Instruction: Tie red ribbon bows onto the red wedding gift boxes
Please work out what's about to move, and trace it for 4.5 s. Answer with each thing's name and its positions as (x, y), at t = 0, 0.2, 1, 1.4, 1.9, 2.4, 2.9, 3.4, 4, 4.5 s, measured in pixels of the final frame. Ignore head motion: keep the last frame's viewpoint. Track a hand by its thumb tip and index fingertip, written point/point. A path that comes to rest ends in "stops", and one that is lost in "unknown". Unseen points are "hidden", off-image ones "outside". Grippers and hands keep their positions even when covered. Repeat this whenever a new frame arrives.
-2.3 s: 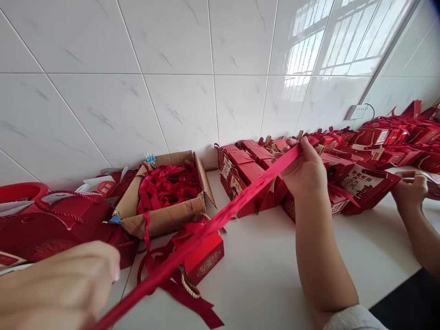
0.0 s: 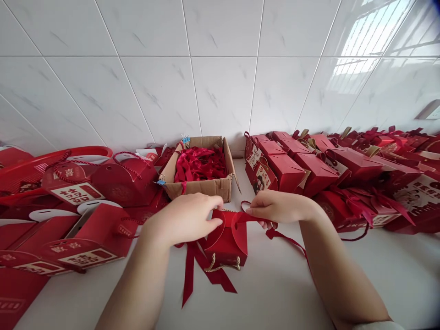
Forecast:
red satin ribbon: (283, 237) (280, 236) (275, 235) (273, 235) (261, 236) (258, 242) (246, 236) (251, 251) (251, 251) (249, 245)
left hand: (217, 219)/(214, 218) (223, 226)/(218, 228) (233, 228)/(223, 229) (233, 224)/(225, 231) (232, 216)/(224, 221) (225, 210)/(214, 218) (222, 223)/(210, 225) (216, 208)/(203, 215) (219, 205)/(204, 215) (206, 185)/(202, 192)
right hand: (245, 214)/(265, 226) (244, 219)/(264, 231) (253, 227)/(266, 236) (253, 228)/(267, 237) (239, 211)/(250, 219) (240, 193)/(253, 204) (303, 151)/(295, 173) (224, 207)/(244, 211) (220, 210)/(235, 217) (228, 203)/(238, 210)

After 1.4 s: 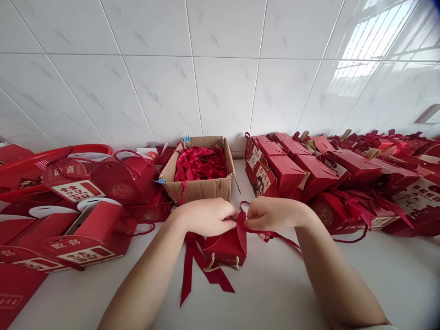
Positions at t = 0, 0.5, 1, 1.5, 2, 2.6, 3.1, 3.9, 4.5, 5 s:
small red gift box with gold rope handles: (226, 242) (223, 242) (225, 241) (228, 235) (229, 236) (229, 236) (230, 235) (224, 231) (221, 234) (221, 234)
red satin ribbon: (272, 235) (260, 236) (257, 241) (245, 235) (250, 251) (249, 251) (248, 245) (208, 207) (219, 215) (219, 214)
left hand: (233, 224)/(224, 231) (231, 215)/(223, 220) (225, 210)/(213, 217) (222, 223)/(210, 224) (216, 207)/(203, 214) (219, 205)/(203, 214) (206, 184)/(202, 191) (134, 152)/(143, 157) (189, 165)/(181, 153) (195, 164)/(185, 148)
right hand: (252, 228)/(266, 237) (238, 211)/(249, 219) (240, 193)/(252, 204) (302, 151)/(294, 173) (224, 207)/(243, 211) (220, 210)/(234, 217) (227, 203)/(238, 210) (251, 223)/(254, 222) (260, 189)/(263, 189) (271, 187)/(263, 177)

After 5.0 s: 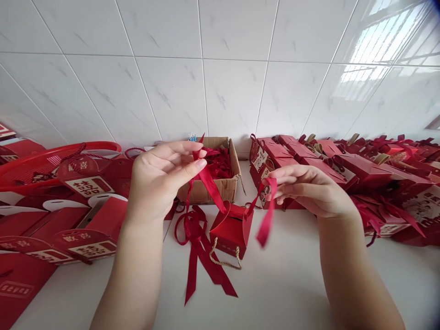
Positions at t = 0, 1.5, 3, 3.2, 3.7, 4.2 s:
small red gift box with gold rope handles: (231, 232) (214, 233) (231, 223) stops
red satin ribbon: (230, 213) (213, 209) (234, 206) (234, 205) (236, 204) (239, 206)
left hand: (208, 162)/(199, 147) (204, 145)/(203, 134) (228, 156)/(231, 135) (218, 149)/(211, 122) (225, 151)/(222, 126) (233, 160)/(235, 127)
right hand: (281, 188)/(274, 177) (273, 151)/(280, 150) (279, 155)/(283, 155) (280, 156)/(283, 156) (279, 152)/(283, 152) (287, 144)/(285, 145)

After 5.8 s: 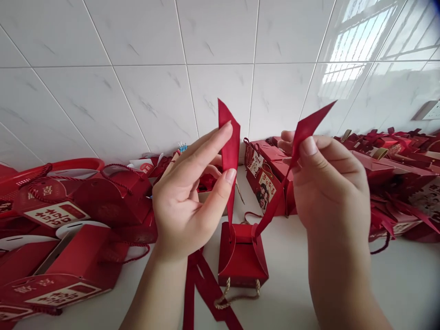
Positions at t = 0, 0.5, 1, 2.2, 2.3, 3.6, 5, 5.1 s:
red satin ribbon: (243, 233) (246, 236) (247, 242) (245, 245) (245, 246) (243, 247) (250, 184) (247, 181)
left hand: (240, 175)/(227, 128) (234, 173)/(224, 125) (233, 174)/(227, 126) (230, 183)/(224, 126) (229, 183)/(223, 126) (223, 179)/(215, 127) (247, 176)/(236, 158) (247, 175)/(238, 166)
right hand: (302, 143)/(302, 145) (303, 138)/(304, 143) (294, 155)/(307, 142) (307, 141)/(325, 134) (308, 141)/(323, 135) (306, 142)/(324, 139) (268, 169)/(235, 178) (254, 172)/(235, 177)

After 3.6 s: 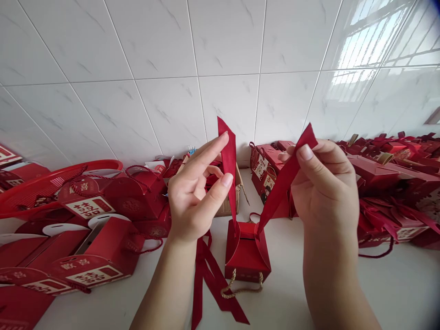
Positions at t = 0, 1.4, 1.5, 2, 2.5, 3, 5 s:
small red gift box with gold rope handles: (247, 252) (247, 252) (247, 252) (247, 252) (247, 252) (247, 252) (245, 266)
red satin ribbon: (247, 229) (253, 183) (251, 181) (249, 185) (245, 201) (242, 196) (247, 193)
left hand: (232, 179)/(227, 140) (251, 177)/(242, 162) (251, 176)/(244, 169) (250, 186)/(247, 192) (244, 194)/(239, 211) (233, 192)/(244, 199) (207, 191)/(206, 191)
right hand: (298, 151)/(312, 149) (267, 171)/(241, 178) (256, 174)/(241, 177) (253, 180)/(253, 198) (250, 205)/(262, 221) (253, 198)/(257, 213) (294, 185)/(319, 208)

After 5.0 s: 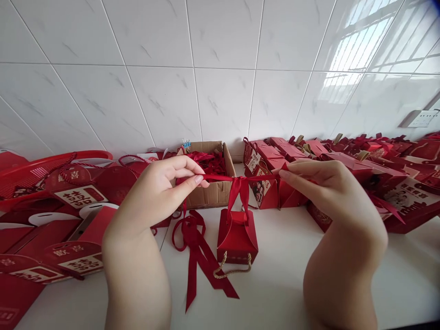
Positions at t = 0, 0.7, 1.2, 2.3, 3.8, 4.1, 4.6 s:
small red gift box with gold rope handles: (237, 237) (240, 251) (241, 253) (241, 242) (241, 246) (251, 275) (241, 245)
red satin ribbon: (239, 182) (245, 185) (244, 194) (244, 214) (243, 231) (252, 247) (244, 228)
left hand: (203, 179)/(202, 180) (205, 174)/(204, 179) (190, 184)/(191, 186) (166, 199)/(165, 200) (160, 187)/(159, 189) (235, 137)/(236, 144) (220, 217)/(214, 213)
right hand: (281, 174)/(301, 194) (294, 176)/(288, 186) (306, 186)/(298, 187) (327, 206)/(321, 205) unknown

